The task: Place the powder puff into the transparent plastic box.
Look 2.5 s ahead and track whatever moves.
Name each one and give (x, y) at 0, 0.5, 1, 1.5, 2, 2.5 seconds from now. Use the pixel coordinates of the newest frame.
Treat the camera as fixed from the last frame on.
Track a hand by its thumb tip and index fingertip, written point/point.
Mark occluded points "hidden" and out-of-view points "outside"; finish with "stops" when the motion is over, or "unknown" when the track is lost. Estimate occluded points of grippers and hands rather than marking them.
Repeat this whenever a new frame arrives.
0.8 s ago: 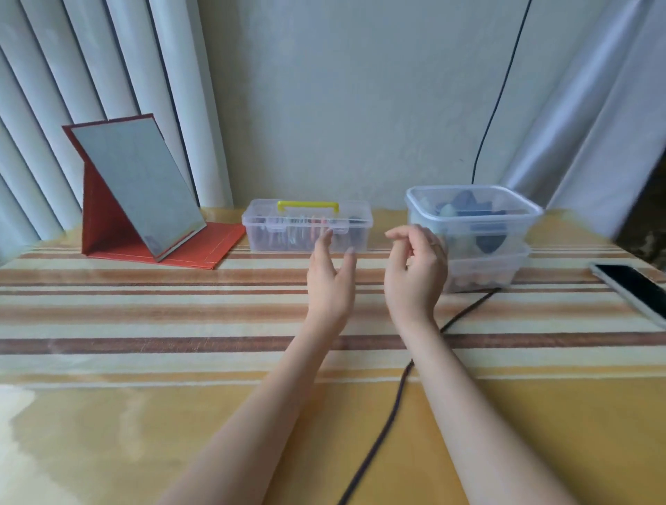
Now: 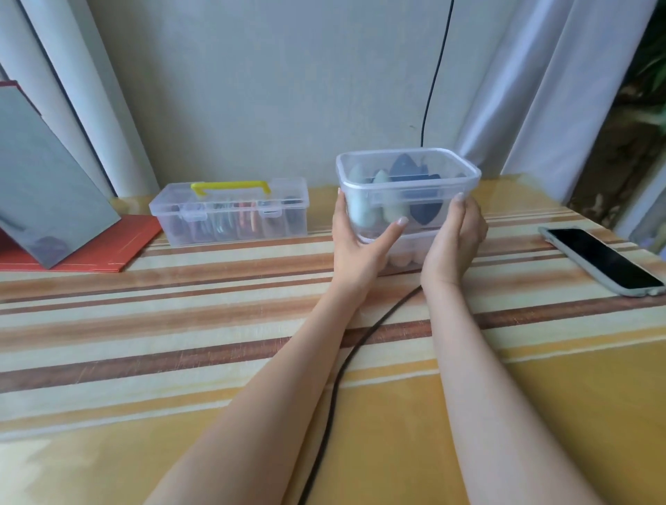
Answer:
clear plastic box of blue and green makeup sponges: (406, 192) (187, 202) (211, 194) (354, 237) (318, 241) (317, 239)
clear plastic box of pink makeup sponges: (406, 250) (204, 271) (209, 261) (191, 253) (182, 255) (172, 254)
left hand: (407, 219)/(355, 190) (201, 245)/(142, 205) (209, 237)/(147, 204) (297, 277)/(290, 248) (243, 262)/(220, 237) (223, 265)/(216, 237)
right hand: (462, 198)/(453, 194) (243, 227)/(258, 210) (271, 205)/(273, 198) (396, 227)/(400, 231) (352, 217)/(371, 218) (348, 224)/(370, 222)

